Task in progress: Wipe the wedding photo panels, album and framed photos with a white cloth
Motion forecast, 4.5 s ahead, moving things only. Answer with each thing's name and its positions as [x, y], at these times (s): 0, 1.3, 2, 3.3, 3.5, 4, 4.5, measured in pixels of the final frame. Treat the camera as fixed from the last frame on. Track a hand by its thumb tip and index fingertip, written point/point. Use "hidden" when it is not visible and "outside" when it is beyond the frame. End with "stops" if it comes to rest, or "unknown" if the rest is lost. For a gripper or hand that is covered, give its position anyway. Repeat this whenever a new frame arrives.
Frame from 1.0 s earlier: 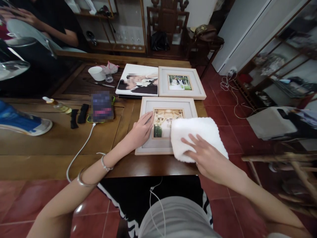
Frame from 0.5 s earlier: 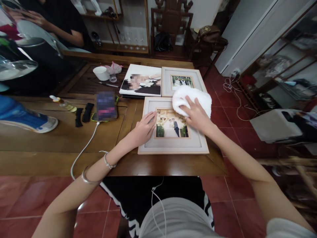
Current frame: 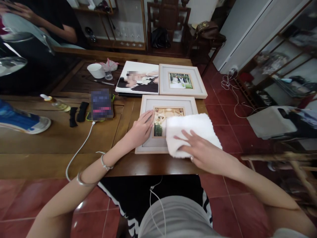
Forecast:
white cloth: [192, 134] [181, 143] [182, 115] [181, 140] [179, 145] [177, 95] [183, 149]
right hand: [195, 153]/[176, 151] [188, 161]/[169, 161] [182, 130]/[168, 128] [189, 156]/[170, 160] [188, 160]/[167, 162] [174, 111]/[162, 106] [192, 167]/[172, 172]

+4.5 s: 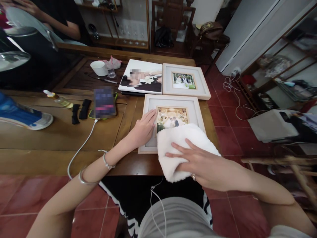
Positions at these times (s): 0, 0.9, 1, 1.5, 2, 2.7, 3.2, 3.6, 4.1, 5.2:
white cloth: [186, 150] [172, 131] [178, 133] [218, 101] [165, 97] [210, 125] [203, 120] [191, 97] [197, 149] [193, 143]
left hand: [154, 125]/[159, 113] [153, 118]/[155, 106] [155, 120]/[157, 110] [159, 127]/[160, 113] [157, 124]/[160, 116] stops
right hand: [195, 168]/[175, 173] [169, 147]/[156, 147] [178, 151]/[164, 151] [213, 111]/[210, 104] [169, 107]/[156, 107] [215, 141]/[195, 138] [210, 135]/[192, 129] [192, 110]/[178, 105] [219, 163]/[191, 164] [198, 162]/[180, 158]

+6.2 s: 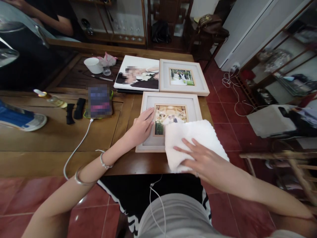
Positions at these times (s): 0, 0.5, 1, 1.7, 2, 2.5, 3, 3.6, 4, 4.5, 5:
white cloth: [194, 145] [188, 95] [188, 131] [186, 92] [182, 111] [179, 133] [176, 97] [183, 129] [185, 91] [176, 129] [211, 97]
left hand: [153, 122]/[158, 112] [153, 122]/[157, 111] [153, 122]/[157, 111] [153, 122]/[157, 111] [153, 122]/[157, 111] [153, 122]/[157, 111] [153, 122]/[157, 111] [153, 122]/[157, 111] [154, 121]/[156, 108] [156, 122]/[154, 106] [154, 123]/[157, 112]
right hand: [187, 164]/[178, 163] [181, 109]/[172, 104] [187, 148]/[172, 148] [178, 107]/[169, 99] [181, 126]/[165, 124] [182, 149]/[165, 147] [172, 112]/[160, 107] [187, 143]/[169, 141] [178, 105]/[166, 98] [180, 145]/[165, 149] [209, 98]/[215, 90]

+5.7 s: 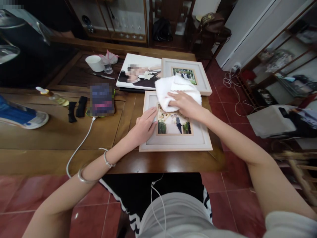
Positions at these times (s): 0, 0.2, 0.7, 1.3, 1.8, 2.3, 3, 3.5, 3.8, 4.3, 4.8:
white cloth: [178, 93] [202, 94] [204, 140] [191, 96] [195, 137] [195, 89] [193, 132] [190, 94] [192, 133] [191, 113] [186, 109]
right hand: [181, 104]/[170, 107] [203, 105]/[188, 108] [214, 157]/[191, 155] [190, 112]/[175, 106] [205, 156]/[184, 155] [190, 102]/[178, 93] [195, 148]/[179, 144] [186, 109]/[174, 103] [195, 150]/[178, 148] [188, 122]/[175, 116] [185, 123]/[171, 122]

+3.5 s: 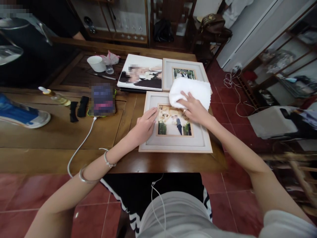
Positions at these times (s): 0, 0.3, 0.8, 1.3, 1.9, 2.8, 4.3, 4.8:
white cloth: [190, 95] [192, 133] [191, 113] [186, 109] [195, 107] [185, 144] [189, 85] [183, 130]
right hand: [186, 109]/[174, 103] [195, 150]/[178, 148] [188, 123]/[175, 117] [185, 124]/[171, 122] [206, 120]/[182, 115] [190, 165]/[172, 162] [186, 102]/[172, 97] [182, 145]/[168, 145]

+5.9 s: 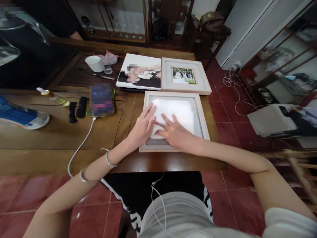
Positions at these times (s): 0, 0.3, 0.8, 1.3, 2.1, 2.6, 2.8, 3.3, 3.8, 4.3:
white cloth: [173, 118] [189, 131] [193, 63] [185, 94] [194, 121] [191, 94] [191, 115] [191, 112] [189, 103] [189, 128]
right hand: [169, 133]/[156, 133] [181, 146]/[170, 149] [196, 74]/[186, 70] [187, 106]/[177, 109] [193, 136]/[177, 131] [187, 109]/[174, 105] [189, 131]/[176, 130] [189, 127]/[176, 124] [186, 117]/[174, 115] [190, 142]/[176, 140]

